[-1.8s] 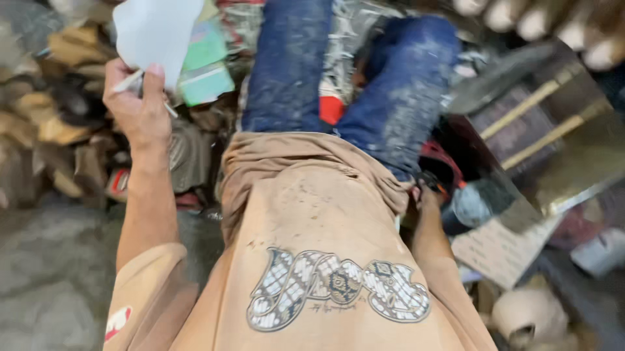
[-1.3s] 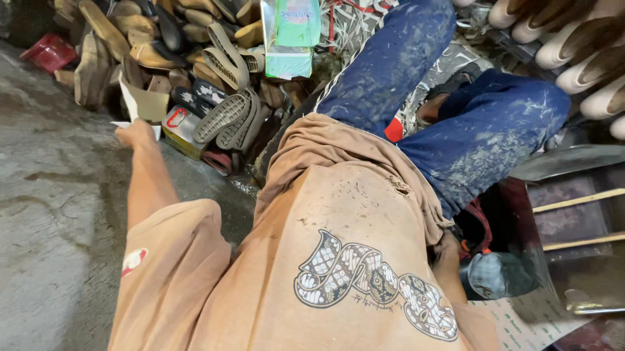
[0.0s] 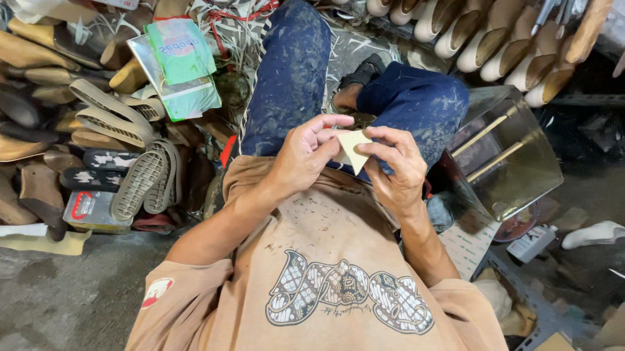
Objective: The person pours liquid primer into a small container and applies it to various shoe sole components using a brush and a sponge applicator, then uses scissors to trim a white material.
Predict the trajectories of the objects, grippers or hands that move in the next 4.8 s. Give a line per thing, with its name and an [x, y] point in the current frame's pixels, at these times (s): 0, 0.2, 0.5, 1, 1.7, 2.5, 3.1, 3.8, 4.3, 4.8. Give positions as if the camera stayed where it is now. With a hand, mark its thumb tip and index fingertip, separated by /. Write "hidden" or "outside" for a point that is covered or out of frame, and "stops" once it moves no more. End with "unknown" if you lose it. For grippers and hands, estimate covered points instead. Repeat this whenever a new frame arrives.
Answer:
small tan and white sponge applicator: [353, 147] [372, 125] [351, 131] [363, 151] [351, 145] [356, 140] [348, 138] [362, 143] [357, 142] [366, 130]
left hand: [346, 149]/[351, 121] [342, 146]/[343, 142] [351, 154]/[351, 151] [346, 156]/[346, 145] [346, 157]/[343, 143] [347, 157]/[345, 151] [344, 150]/[349, 156] [361, 161]/[357, 155] [349, 153]/[351, 149] [179, 161]/[177, 155]
right hand: [368, 153]/[364, 149] [389, 141]/[381, 141] [359, 172]/[361, 155] [361, 159]/[364, 141] [357, 154]/[357, 143] [358, 146]/[367, 137] [352, 154]/[353, 145] [370, 155]/[374, 153] [362, 151]/[364, 145] [373, 130]/[378, 124]

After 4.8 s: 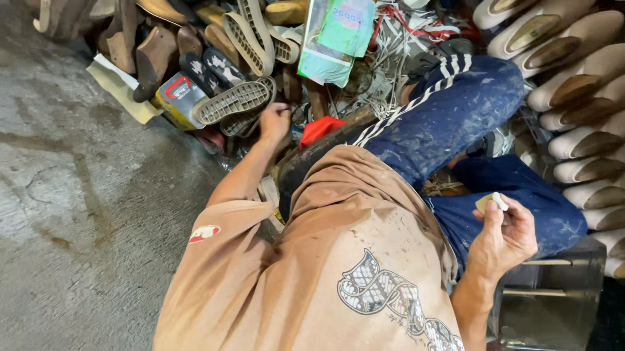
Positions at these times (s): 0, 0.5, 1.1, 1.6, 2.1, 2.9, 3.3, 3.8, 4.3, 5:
small tan and white sponge applicator: [491, 203] [516, 214] [483, 199] [497, 198] outside outside outside outside outside outside
beige rubber shoe sole: hidden hidden outside outside outside [549, 45] [441, 109] [442, 113] [441, 113] [468, 112]
left hand: [291, 111]/[292, 105] [255, 84]/[248, 69] [385, 72]/[386, 63] [392, 137]/[403, 116] outside outside [465, 81]/[488, 99] [461, 94]/[477, 106] [461, 94]/[478, 105] [496, 98]/[510, 101]
right hand: [499, 208]/[506, 206] [515, 220]/[529, 215] [479, 205]/[485, 203] [493, 204]/[498, 202] outside outside outside outside outside outside

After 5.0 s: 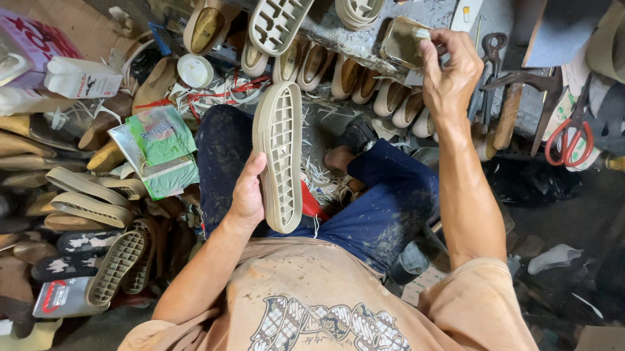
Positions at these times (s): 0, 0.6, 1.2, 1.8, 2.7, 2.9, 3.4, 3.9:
small tan and white sponge applicator: [422, 36] [442, 53] [359, 157] [359, 183] [313, 245] [309, 262] [340, 224] [392, 171]
beige rubber shoe sole: [279, 156] [306, 152] [323, 189] [319, 198] [281, 177] [273, 187] [255, 260] [314, 232]
left hand: [263, 162]/[283, 147] [294, 169]/[302, 134] [326, 237]/[316, 174] [322, 268]/[311, 197] [278, 247]/[264, 186] [273, 269]/[255, 206] [254, 223]/[242, 160] [287, 238]/[322, 248]
right hand: [428, 44]/[430, 43] [447, 62]/[450, 55] [362, 164]/[365, 164] [368, 189]/[368, 193] [318, 251]/[323, 250] [316, 267]/[316, 266] [348, 229]/[339, 218] [403, 179]/[395, 163]

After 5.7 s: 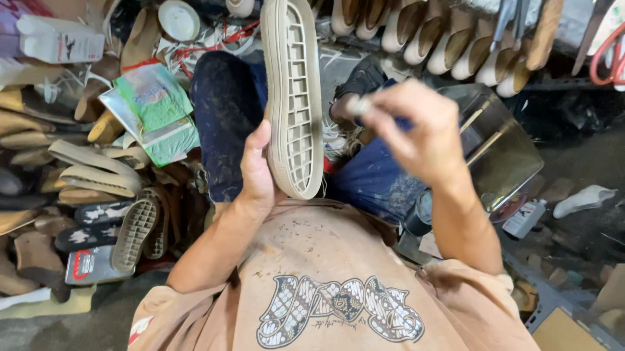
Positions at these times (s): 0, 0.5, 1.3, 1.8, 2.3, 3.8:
small tan and white sponge applicator: [357, 108] [362, 77] [370, 15] [324, 135] [340, 125] [333, 253]
beige rubber shoe sole: [293, 98] [285, 87] [323, 81] [307, 116] [315, 138] [281, 209]
left hand: [260, 129]/[291, 103] [270, 122]/[279, 86] [306, 129]/[306, 81] [291, 162]/[284, 94] [300, 196]/[288, 119] [257, 236]/[263, 213]

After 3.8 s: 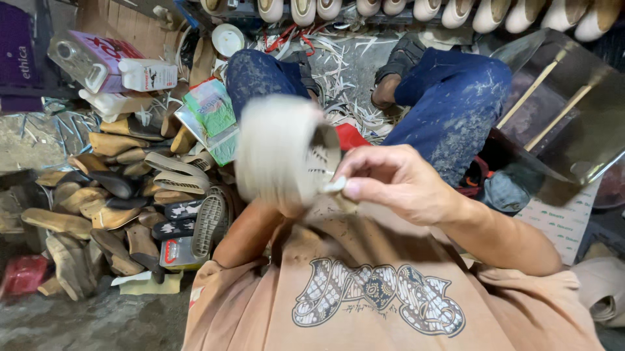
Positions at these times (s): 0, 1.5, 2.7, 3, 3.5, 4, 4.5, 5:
small tan and white sponge applicator: [338, 190] [495, 47] outside [405, 40] [424, 68] [458, 70] [423, 66] [439, 71]
beige rubber shoe sole: [286, 151] [350, 139] [329, 145] [336, 124] [318, 116] [260, 130] [263, 176] [213, 141]
left hand: [269, 179]/[266, 151] [322, 169]/[344, 143] [304, 160]/[360, 149] [316, 136]/[361, 123] [320, 150]/[319, 96] [271, 147]/[246, 127] [250, 170]/[277, 165] [205, 156]/[213, 160]
right hand: [341, 197]/[334, 199] [514, 48]/[513, 34] outside [421, 45]/[418, 29] [441, 75]/[440, 64] [468, 73]/[468, 69] [435, 67]/[437, 68] [448, 73]/[452, 75]

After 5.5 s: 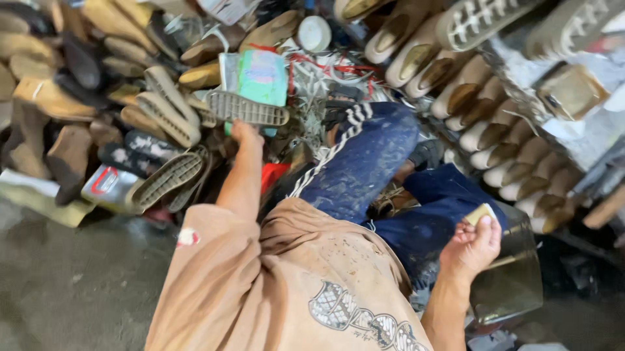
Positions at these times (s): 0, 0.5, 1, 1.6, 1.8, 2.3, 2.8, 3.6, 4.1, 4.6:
small tan and white sponge applicator: [479, 215] [541, 183] [566, 83] [561, 80] [576, 78] [624, 84] [545, 165] [460, 233] [437, 234] [464, 214]
beige rubber shoe sole: [485, 17] [462, 19] [441, 21] [384, 95] [368, 116] [399, 124] [433, 187] [439, 201] [423, 189] [420, 194]
right hand: [487, 220]/[489, 221] [543, 193]/[549, 188] [573, 94]/[576, 93] [569, 89]/[573, 86] [585, 88]/[588, 88] outside/[620, 93] [545, 178]/[548, 174] [466, 237]/[470, 237] [432, 239]/[435, 240] [458, 224]/[464, 223]

